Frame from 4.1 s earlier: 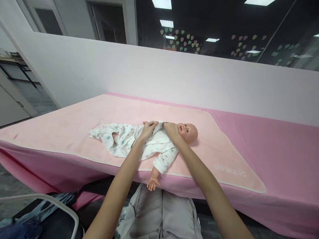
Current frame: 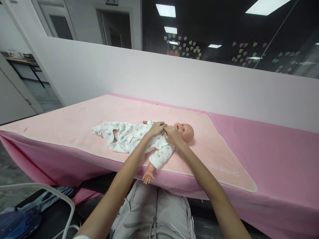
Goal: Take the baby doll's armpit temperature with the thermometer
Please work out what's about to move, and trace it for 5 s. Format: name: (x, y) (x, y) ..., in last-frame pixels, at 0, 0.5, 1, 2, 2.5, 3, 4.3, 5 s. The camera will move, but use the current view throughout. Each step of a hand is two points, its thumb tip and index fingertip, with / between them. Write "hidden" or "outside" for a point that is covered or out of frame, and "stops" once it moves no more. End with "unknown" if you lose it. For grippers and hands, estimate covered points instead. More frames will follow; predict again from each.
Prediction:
left hand: (166, 125)/(167, 128) (165, 131)/(168, 131) (166, 129)/(168, 129) (165, 131)/(166, 131) (161, 128)/(162, 126) (155, 135)/(156, 134) (153, 137)/(155, 134) (153, 137)/(156, 135)
right hand: (167, 132)/(165, 132) (166, 134)/(163, 134) (166, 132)/(163, 133) (167, 132)/(165, 131) (166, 133)/(162, 131) (165, 134)/(161, 133) (157, 135)/(156, 136) (158, 136)/(157, 137)

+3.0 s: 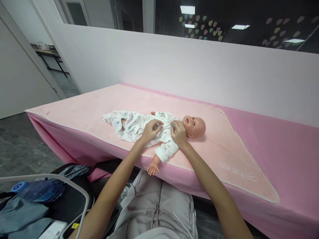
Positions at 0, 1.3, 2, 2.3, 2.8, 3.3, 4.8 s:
left hand: (162, 126)/(163, 126) (160, 129)/(163, 126) (160, 129)/(163, 127) (160, 128)/(162, 128) (159, 127)/(161, 127) (159, 125)/(161, 125) (149, 129)/(151, 128)
right hand: (173, 127)/(169, 125) (164, 127)/(163, 128) (165, 129)/(164, 129) (165, 128)/(164, 129) (163, 127)/(163, 126) (162, 127)/(162, 125) (151, 127)/(150, 128)

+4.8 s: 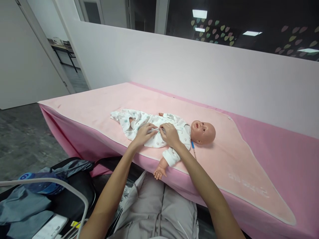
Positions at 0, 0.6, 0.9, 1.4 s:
left hand: (158, 131)/(159, 130) (157, 130)/(158, 130) (157, 130)/(159, 130) (152, 200)/(159, 196)
right hand: (160, 128)/(159, 130) (160, 128)/(159, 129) (162, 127)/(159, 128) (146, 215)/(141, 216)

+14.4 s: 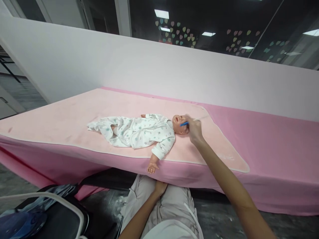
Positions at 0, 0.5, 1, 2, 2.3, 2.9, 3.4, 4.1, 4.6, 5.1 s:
thermometer with blue end: (193, 121) (208, 115) (196, 119) (192, 124) (185, 130) (192, 129) (196, 130) (187, 134) (188, 134) (184, 142)
right hand: (190, 112)/(189, 122) (205, 105)/(199, 116) (190, 111)/(190, 115) (182, 123)/(180, 129) (186, 125)/(193, 129) (195, 126)/(196, 128) (195, 128)/(194, 126) (193, 129)/(191, 127) (197, 129)/(193, 128) (188, 137)/(187, 136)

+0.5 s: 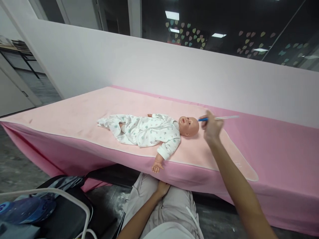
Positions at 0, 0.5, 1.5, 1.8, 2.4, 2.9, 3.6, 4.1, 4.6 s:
thermometer with blue end: (217, 118) (204, 121) (200, 125) (192, 131) (199, 130) (203, 132) (193, 136) (194, 135) (189, 144)
right hand: (215, 108)/(208, 118) (198, 112)/(198, 116) (190, 124)/(187, 130) (194, 126)/(200, 131) (202, 128)/(203, 130) (202, 130)/(201, 128) (199, 131)/(197, 129) (204, 132)/(200, 130) (193, 139)/(192, 138)

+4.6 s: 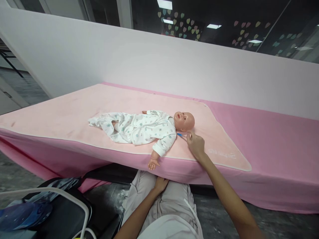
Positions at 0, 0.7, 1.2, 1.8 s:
left hand: (168, 178)/(169, 172) (168, 178)/(169, 172) (169, 177)/(168, 170) (165, 171)/(170, 173)
right hand: (189, 134)/(188, 133) (181, 122)/(182, 129) (179, 142)/(179, 141) (175, 127)/(173, 128)

